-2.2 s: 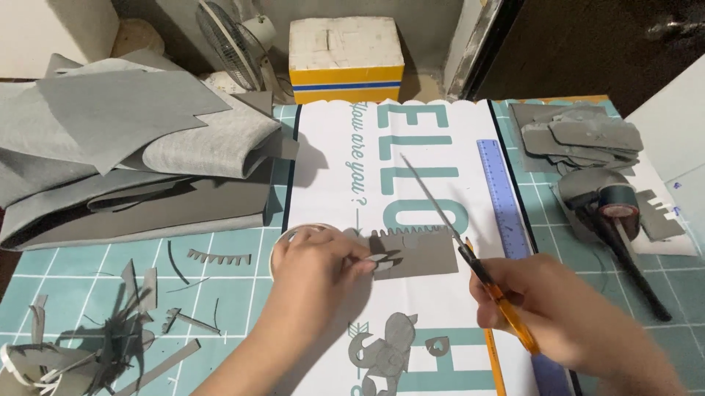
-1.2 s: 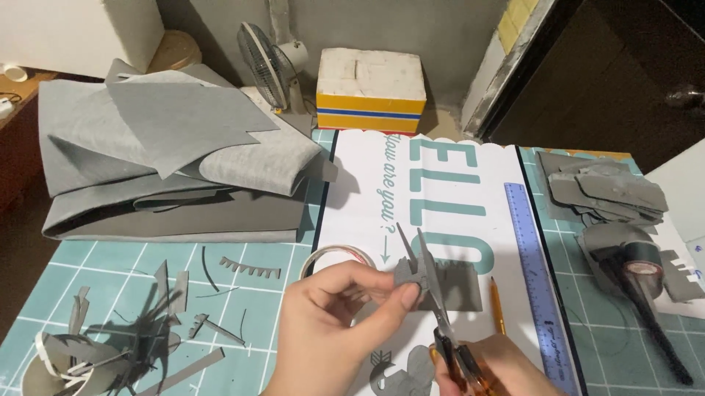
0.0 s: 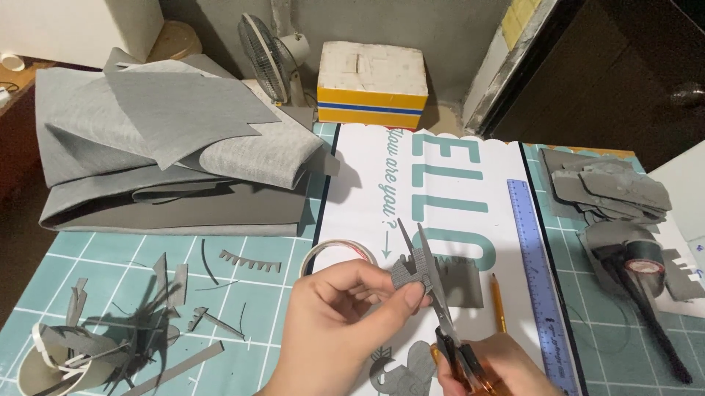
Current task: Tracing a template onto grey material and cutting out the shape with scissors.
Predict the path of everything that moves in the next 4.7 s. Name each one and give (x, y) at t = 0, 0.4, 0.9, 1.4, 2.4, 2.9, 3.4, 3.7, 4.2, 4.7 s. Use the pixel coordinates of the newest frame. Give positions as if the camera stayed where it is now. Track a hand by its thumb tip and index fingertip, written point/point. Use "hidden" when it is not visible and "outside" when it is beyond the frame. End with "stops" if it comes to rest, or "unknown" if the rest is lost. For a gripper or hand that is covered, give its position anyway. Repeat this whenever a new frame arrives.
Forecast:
left hand: (418, 293)/(397, 305) (420, 294)/(398, 307) (412, 291)/(397, 294) (415, 293)/(405, 291) (403, 281)/(399, 273) (415, 290)/(407, 294) (413, 290)/(408, 292) (411, 287)/(405, 293) (410, 288)/(405, 292) (411, 288)/(412, 295)
right hand: (444, 356)/(447, 378) (446, 352)/(452, 383) (454, 375)/(468, 393) (447, 361)/(466, 395) (450, 367)/(471, 391) (451, 369)/(471, 395) (452, 357)/(467, 384) (455, 381)/(478, 395) outside outside

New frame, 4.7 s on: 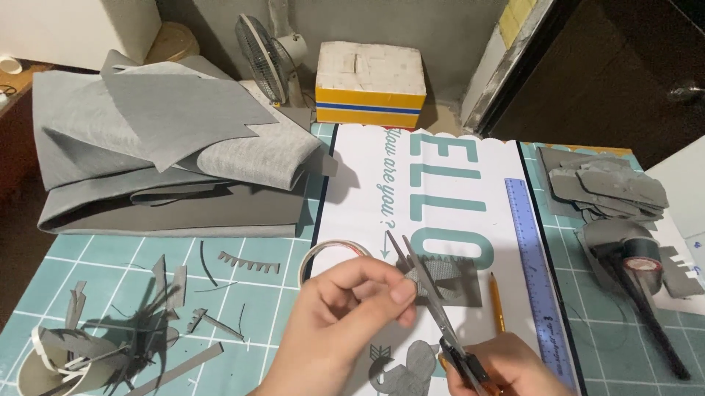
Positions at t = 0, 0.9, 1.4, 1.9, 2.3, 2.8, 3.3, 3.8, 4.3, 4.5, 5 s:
orange-handled scissors: (445, 328) (454, 324) (456, 327) (453, 331) (455, 329) (457, 331) stops
small notched grey piece: (413, 276) (419, 277) (423, 281) (416, 286) (418, 284) (419, 287) (415, 285) (416, 286) (416, 286) (416, 286) (418, 293)
right hand: (451, 395)/outside (459, 389)/outside (466, 385)/(473, 380) outside outside (487, 391)/(497, 392) (472, 390)/(487, 378) (463, 372)/(487, 385) (471, 376)/(485, 379) (474, 382)/(490, 387) (486, 392)/(500, 394)

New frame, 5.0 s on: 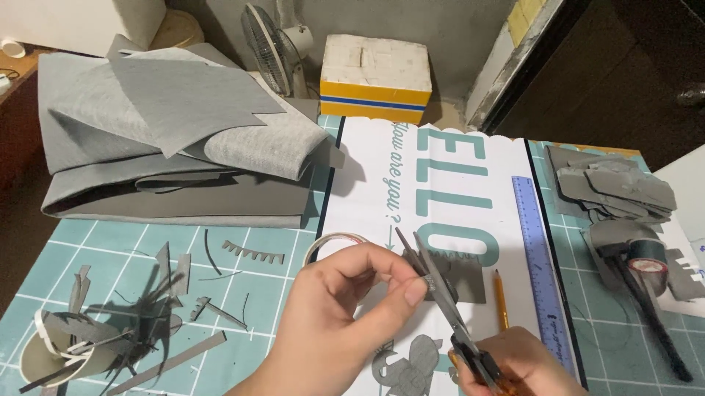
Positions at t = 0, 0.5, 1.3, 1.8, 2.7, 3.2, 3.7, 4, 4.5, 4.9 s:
orange-handled scissors: (459, 328) (459, 326) (458, 329) (456, 328) (485, 300) (538, 269) (541, 269) (556, 251) (541, 254) (543, 256)
small notched grey piece: (426, 282) (427, 276) (424, 282) (422, 282) (432, 282) (472, 332) (468, 318) hidden hidden hidden
left hand: (417, 287)/(415, 289) (419, 287)/(417, 286) (419, 290)/(416, 294) (416, 289)/(414, 293) (431, 297)/(425, 293) (464, 345)/(475, 330) (469, 335)/(470, 312) (467, 334)/(456, 310) (430, 299)/(430, 291) (402, 286)/(408, 269)
right hand: (485, 387)/(498, 389) (479, 390)/(493, 391) (483, 391)/(495, 389) (476, 388)/(492, 386) (496, 341)/(490, 379) (475, 337)/(473, 327) (471, 329)/(481, 326) (495, 300)/(500, 309) (483, 307)/(498, 321) (487, 311)/(500, 323)

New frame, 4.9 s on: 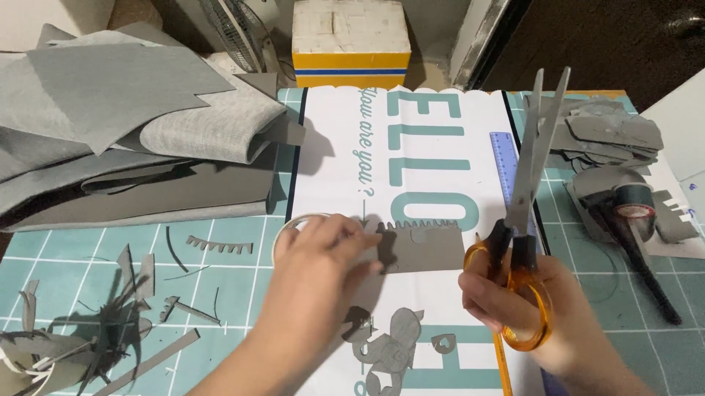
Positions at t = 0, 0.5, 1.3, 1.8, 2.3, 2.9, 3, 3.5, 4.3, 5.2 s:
orange-handled scissors: (518, 217) (518, 216) (508, 217) (476, 235) (517, 216) (510, 219) (513, 219) (454, 266) (427, 281) (475, 208)
grey cutout with rounded lobes: (392, 346) (392, 346) (400, 343) (409, 318) (432, 288) (434, 309) (435, 306) (380, 267) (358, 263) (397, 382)
left hand: (374, 265)/(379, 245) (328, 329)/(355, 313) (374, 385)/(380, 309) (405, 362)/(407, 304) (426, 325)/(421, 309) (418, 324)/(424, 308) (417, 329)/(424, 307) (364, 258)/(374, 256) (361, 250)/(360, 255) (378, 282)/(390, 256)
right hand: (462, 281)/(477, 292) (461, 282)/(477, 291) (454, 283)/(470, 301) (443, 278)/(447, 298) (458, 295)/(470, 279) (458, 298)/(466, 284) (460, 294)/(468, 281) (450, 298)/(462, 333) (462, 342)/(460, 355) (497, 254)/(513, 251)

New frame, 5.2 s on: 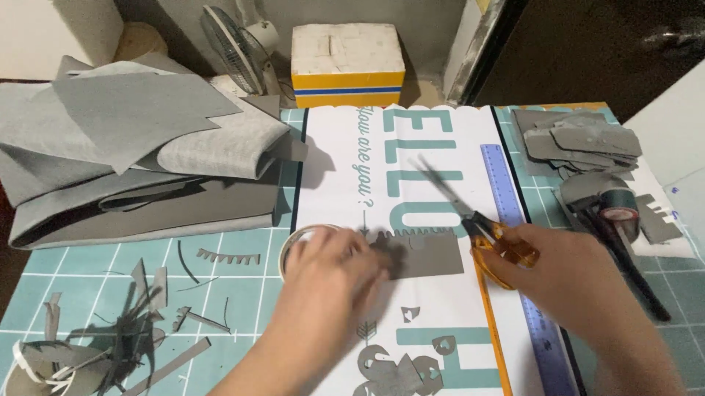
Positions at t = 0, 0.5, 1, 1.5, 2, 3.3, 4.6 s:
orange-handled scissors: (467, 215) (482, 212) stops
yellow pencil: (491, 328) (491, 328) (504, 352) (554, 367) (514, 354) (564, 308) (554, 317)
small half-round grey piece: hidden hidden hidden (457, 329) (454, 304) (451, 298) (451, 298)
left hand: (377, 285)/(388, 260) (360, 248)/(360, 251) (412, 298)/(412, 290) (452, 325)/(454, 325) (437, 343)/(450, 307) (438, 351)/(444, 305) (435, 350)/(443, 303)
right hand: (488, 257)/(503, 253) (513, 250)/(531, 235) (494, 317)/(484, 309) (490, 349)/(511, 331) (464, 309)/(469, 308) (469, 281)/(501, 314) (470, 285)/(498, 316)

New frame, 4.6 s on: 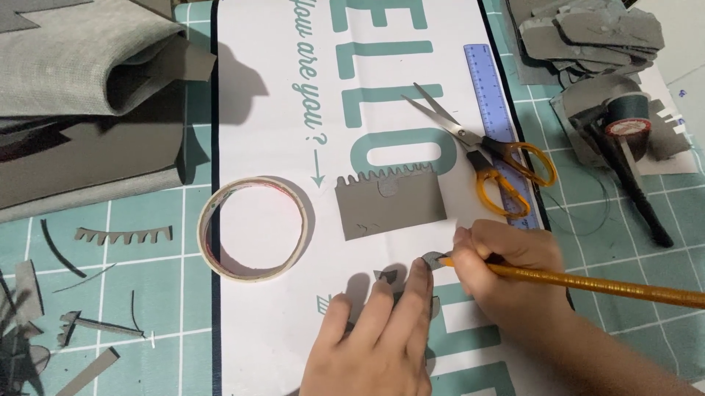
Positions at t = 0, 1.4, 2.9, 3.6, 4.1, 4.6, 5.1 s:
orange-handled scissors: (468, 139) (468, 139) (468, 139) (490, 145) (570, 172) (456, 227) (420, 261)
yellow pencil: (578, 283) (569, 273) (542, 342) (488, 347) stops
small half-round grey piece: (433, 261) (432, 260) hidden (432, 279) (424, 268) (380, 207) (388, 230)
left hand: (416, 329)/(424, 268) (416, 329)/(423, 270) (420, 297)/(415, 280) (413, 285)/(421, 263) (409, 291)/(404, 236) (361, 232)/(357, 220) (380, 246)/(370, 241)
right hand: (457, 238)/(494, 277) (448, 239)/(490, 273) (489, 236)/(464, 238) (511, 195)/(538, 186) (445, 275)/(491, 256) (431, 246)/(424, 277) (403, 310)/(404, 303)

